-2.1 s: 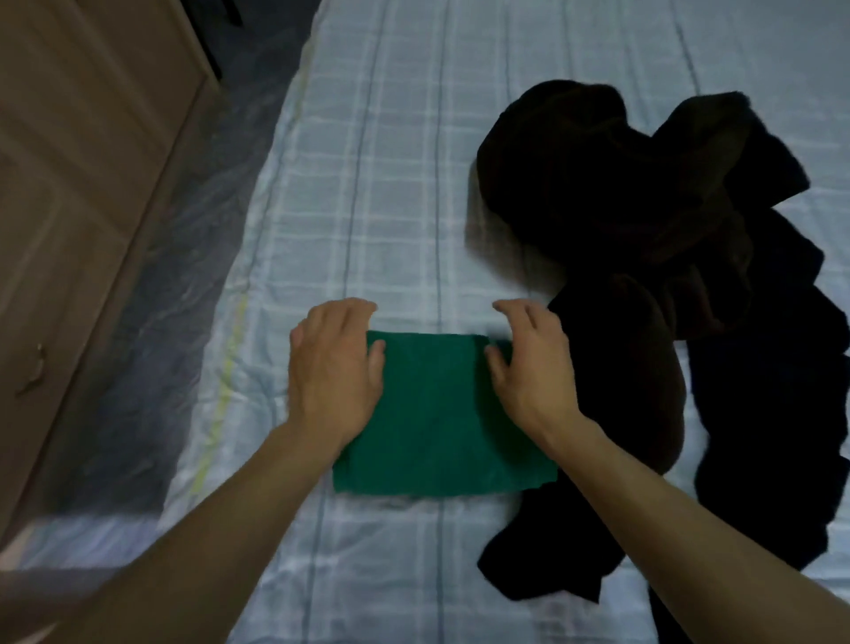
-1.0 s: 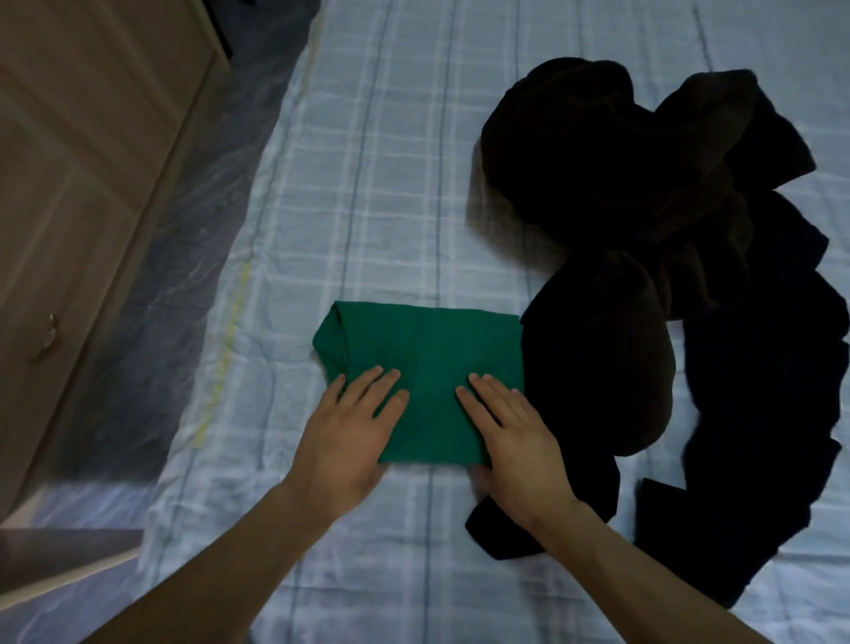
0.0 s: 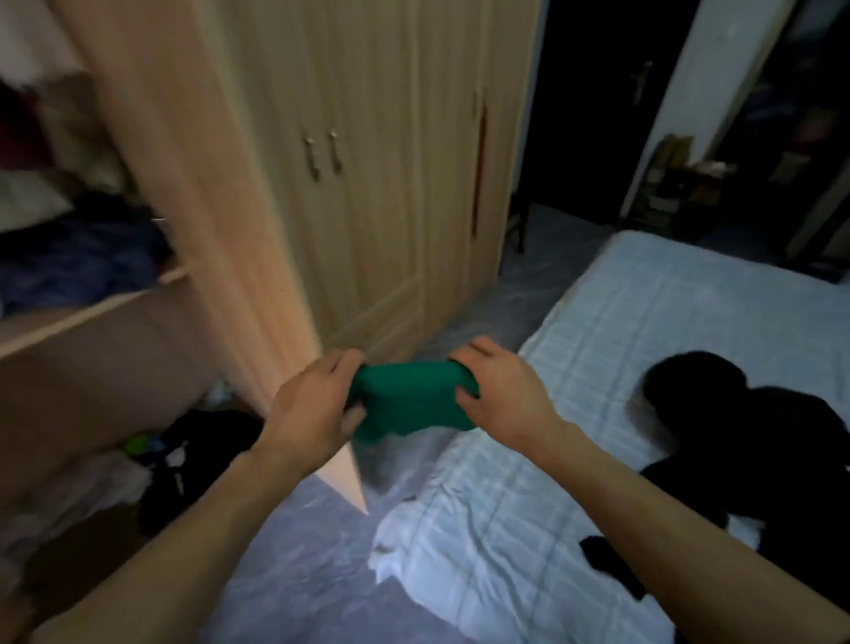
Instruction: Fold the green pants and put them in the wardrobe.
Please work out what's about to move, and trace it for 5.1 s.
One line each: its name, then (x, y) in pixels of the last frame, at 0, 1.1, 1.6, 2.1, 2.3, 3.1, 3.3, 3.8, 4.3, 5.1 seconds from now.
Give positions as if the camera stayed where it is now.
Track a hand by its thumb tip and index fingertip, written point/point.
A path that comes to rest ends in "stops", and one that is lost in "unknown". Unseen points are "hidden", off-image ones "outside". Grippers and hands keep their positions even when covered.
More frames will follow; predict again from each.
green pants: (412, 396) outside outside outside outside outside stops
left hand: (360, 408)/(362, 373) outside outside outside outside outside outside outside outside outside
right hand: (457, 390)/(450, 365) outside outside outside outside outside outside outside outside outside

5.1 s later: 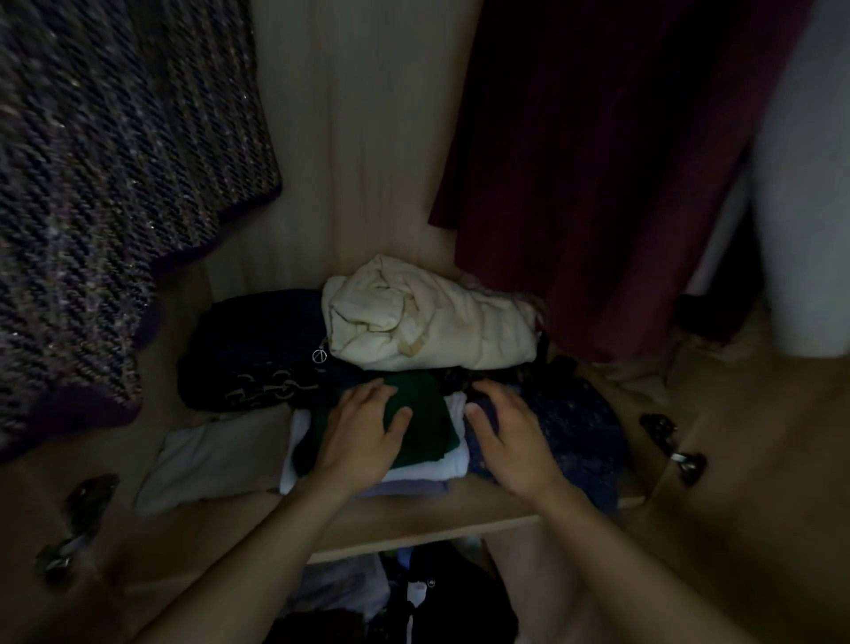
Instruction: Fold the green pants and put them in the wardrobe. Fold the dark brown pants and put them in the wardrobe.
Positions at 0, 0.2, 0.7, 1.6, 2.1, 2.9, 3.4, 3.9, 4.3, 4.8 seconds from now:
left hand: (407, 405)/(392, 386) (451, 442)/(427, 420) (633, 614)/(581, 552) unknown
right hand: (470, 404)/(473, 385) (525, 439)/(521, 412) (758, 626)/(705, 547) unknown

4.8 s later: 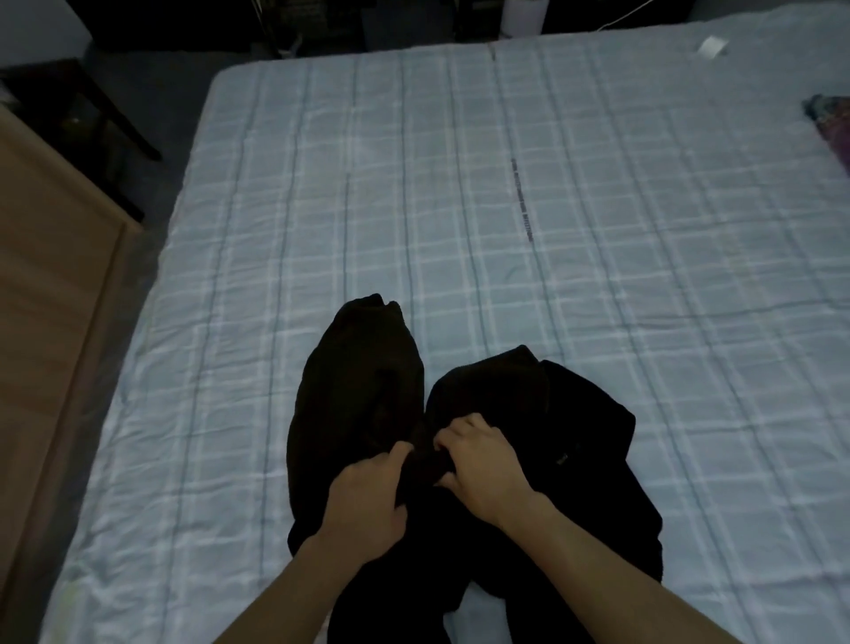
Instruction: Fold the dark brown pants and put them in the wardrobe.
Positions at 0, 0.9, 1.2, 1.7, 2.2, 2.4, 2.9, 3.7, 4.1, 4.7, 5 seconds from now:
dark brown pants: (412, 485) (380, 467) (383, 468) (366, 510) outside hidden hidden hidden hidden hidden hidden
left hand: (414, 492)/(418, 451) (359, 360)/(337, 330) (374, 370)/(358, 339) (336, 387)/(330, 378) unknown
right hand: (433, 470)/(433, 438) (372, 384)/(382, 343) (377, 392)/(387, 338) (343, 415)/(356, 338) unknown

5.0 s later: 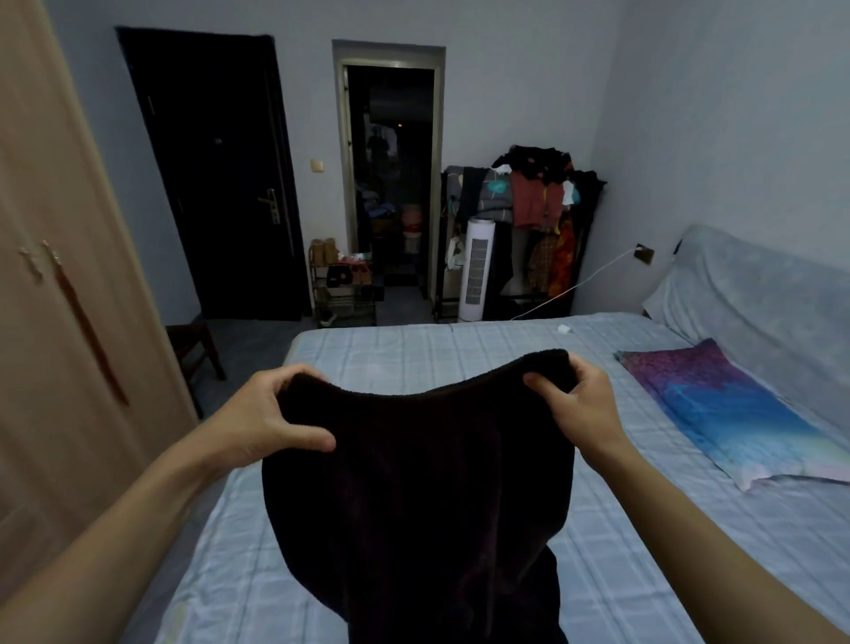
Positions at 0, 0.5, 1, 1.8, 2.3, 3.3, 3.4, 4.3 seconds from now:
dark brown pants: (428, 544) (448, 624) outside outside (375, 497) (370, 575) (367, 587) (342, 613)
left hand: (336, 448)/(335, 402) (329, 416)/(321, 398) outside outside (199, 207)/(197, 181) (286, 407)/(286, 397) (276, 416)/(281, 400) (263, 477)/(272, 429)
right hand: (527, 375)/(528, 362) (581, 401)/(589, 383) outside unknown

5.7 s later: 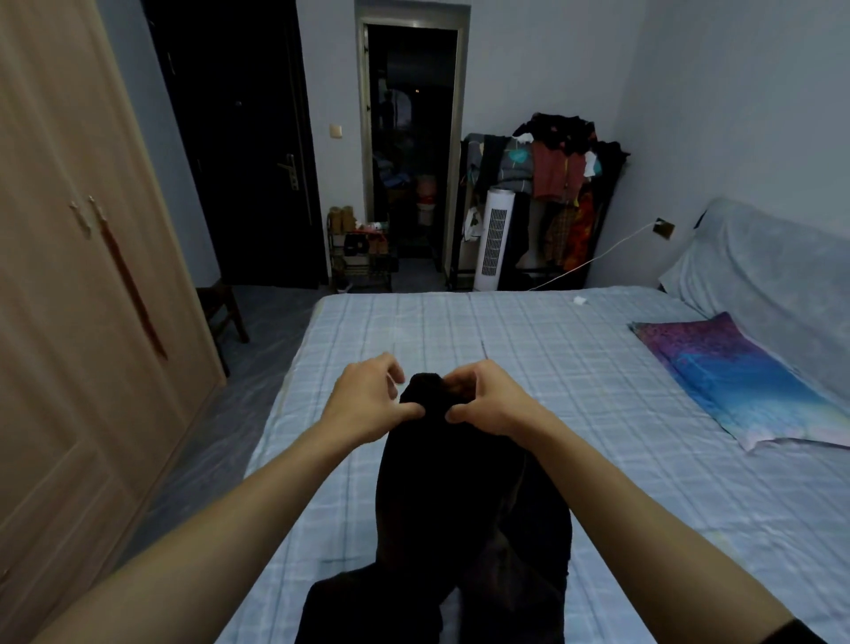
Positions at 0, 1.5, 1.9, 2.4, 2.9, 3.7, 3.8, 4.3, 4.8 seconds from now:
dark brown pants: (445, 531) (418, 535) outside hidden outside (351, 428) (355, 425) (351, 385) (358, 435)
left hand: (421, 412)/(403, 385) (365, 349)/(344, 248) unknown
right hand: (451, 418)/(435, 394) (493, 267)/(506, 247) unknown

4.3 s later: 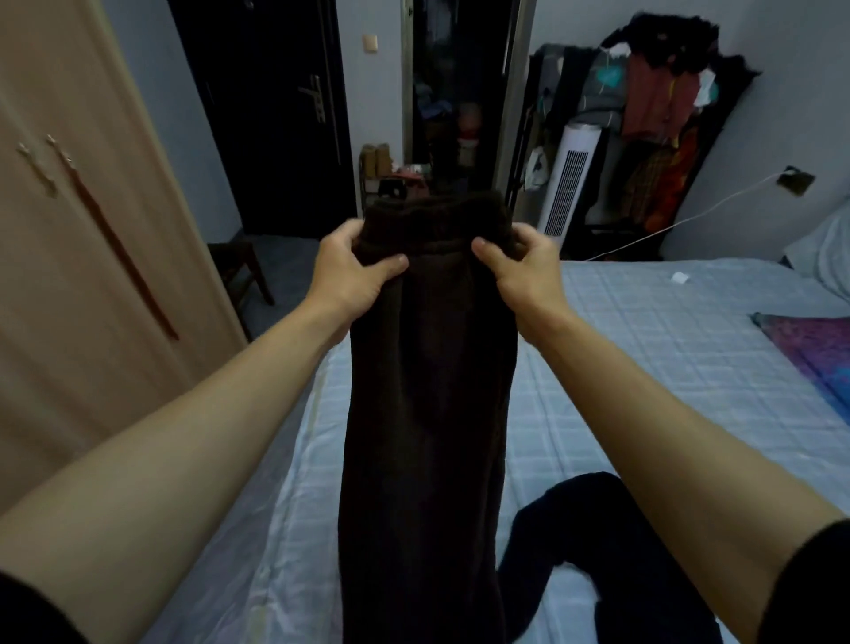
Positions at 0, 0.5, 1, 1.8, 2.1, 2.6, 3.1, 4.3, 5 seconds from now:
dark brown pants: (425, 471) (424, 508) outside outside outside outside outside outside outside
left hand: (405, 262)/(393, 234) (405, 388)/(398, 358) (405, 562)/(409, 503) outside outside outside outside outside outside
right hand: (474, 241)/(483, 234) (458, 371)/(462, 356) (480, 538)/(473, 504) outside outside outside outside outside outside

